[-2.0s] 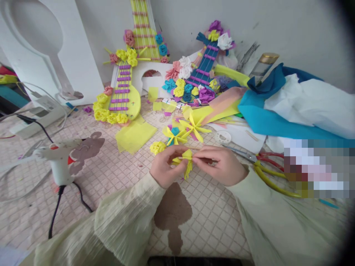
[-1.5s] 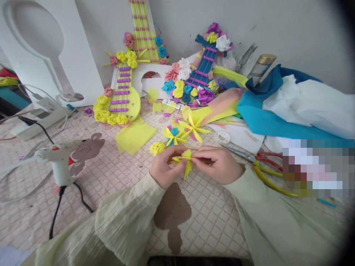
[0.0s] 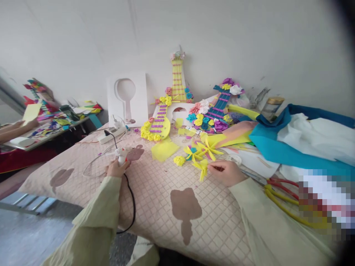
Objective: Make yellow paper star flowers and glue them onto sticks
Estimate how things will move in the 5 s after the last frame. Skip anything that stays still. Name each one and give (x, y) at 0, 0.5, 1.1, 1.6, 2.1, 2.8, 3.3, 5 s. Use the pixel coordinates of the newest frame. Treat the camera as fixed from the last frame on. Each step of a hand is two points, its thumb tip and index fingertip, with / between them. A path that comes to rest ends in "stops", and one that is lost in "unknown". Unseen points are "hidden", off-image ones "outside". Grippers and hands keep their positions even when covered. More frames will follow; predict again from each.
white hot glue gun: (120, 154) (150, 180) (187, 194) (188, 195) (186, 193) (188, 195) (189, 194) (184, 190)
left hand: (130, 161)/(124, 164) (159, 188)/(161, 186) (183, 196)/(182, 192) (183, 196)/(181, 194) (181, 194)/(180, 194) (183, 196)/(181, 196) (184, 195)/(182, 196) (182, 193)/(182, 186)

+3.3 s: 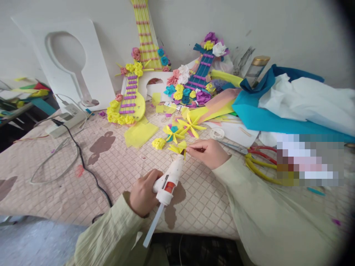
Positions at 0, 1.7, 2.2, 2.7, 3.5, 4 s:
white hot glue gun: (170, 181) (163, 179) (81, 150) (82, 153) stops
left hand: (164, 184)/(162, 184) (161, 182)/(161, 174) (94, 157)/(94, 160) (81, 165)/(70, 168) (187, 154)/(187, 149) (185, 157)/(184, 154)

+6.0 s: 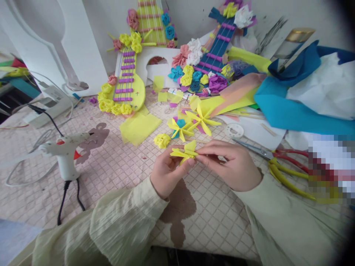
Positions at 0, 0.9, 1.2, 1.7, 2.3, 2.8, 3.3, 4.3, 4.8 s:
yellow paper star flower: (186, 152) (183, 152) (178, 149) (180, 148) (178, 146) (177, 145) (175, 144) (174, 144) (171, 145)
thin wooden stick: hidden (196, 157) (193, 155) (195, 152) (194, 152) stops
left hand: (194, 161)/(192, 154) (192, 156)/(189, 154) (187, 151)/(184, 150) (189, 155)/(184, 147) (186, 153)/(186, 154) (186, 152)/(186, 155) (182, 151)/(182, 151) (182, 150)/(182, 151) (180, 149)/(178, 146)
right hand: (199, 156)/(195, 156) (196, 159)/(194, 157) (196, 158)/(192, 159) (199, 156)/(195, 159) (198, 155)/(198, 162) (198, 154)/(198, 162) (199, 153)/(203, 166) (199, 156)/(195, 156) (199, 156)/(196, 158)

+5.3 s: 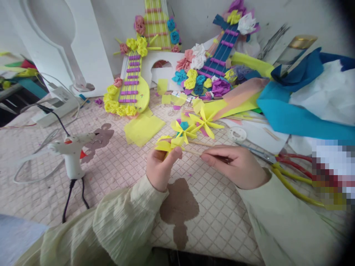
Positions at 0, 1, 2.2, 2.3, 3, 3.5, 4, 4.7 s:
yellow paper star flower: (168, 146) (203, 164) (205, 163) (205, 162) (196, 161) (194, 161) (193, 165) (197, 170)
thin wooden stick: (193, 153) (220, 147) (218, 146) (213, 147) (205, 151) (201, 153) (200, 153) hidden
left hand: (179, 148)/(177, 146) (192, 154)/(200, 150) (208, 152)/(203, 157) (205, 151)/(202, 156) (200, 155)/(200, 152) (197, 155)/(201, 153) (198, 154)/(198, 156) (197, 157)/(202, 157)
right hand: (203, 157)/(200, 160) (210, 151)/(212, 159) (208, 152)/(204, 150) (214, 147)/(207, 149) (209, 152)/(211, 161) (208, 156)/(200, 155) (207, 156)/(199, 154) (204, 157)/(203, 165)

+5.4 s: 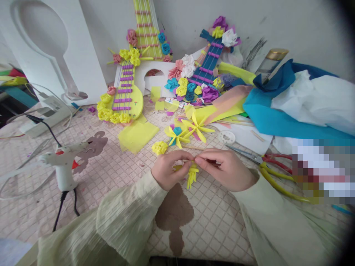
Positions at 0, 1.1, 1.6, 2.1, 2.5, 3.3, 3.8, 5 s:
yellow paper star flower: (191, 174) (189, 171) (188, 169) (189, 169) (186, 165) (189, 172) (186, 168) (187, 167)
left hand: (190, 163)/(195, 161) (189, 165)/(192, 163) (190, 165)/(193, 163) (189, 164)/(192, 162) (191, 169)/(195, 163) (190, 164)/(194, 161) (189, 166)/(193, 165) (183, 154)/(180, 159)

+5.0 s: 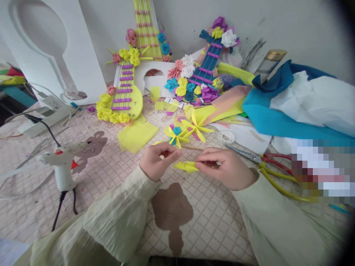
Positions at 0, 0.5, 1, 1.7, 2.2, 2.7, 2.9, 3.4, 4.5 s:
left hand: (183, 154)/(179, 159) (169, 141)/(165, 128) (193, 171)/(194, 161) (193, 168)/(196, 162) (190, 165)/(192, 161) stops

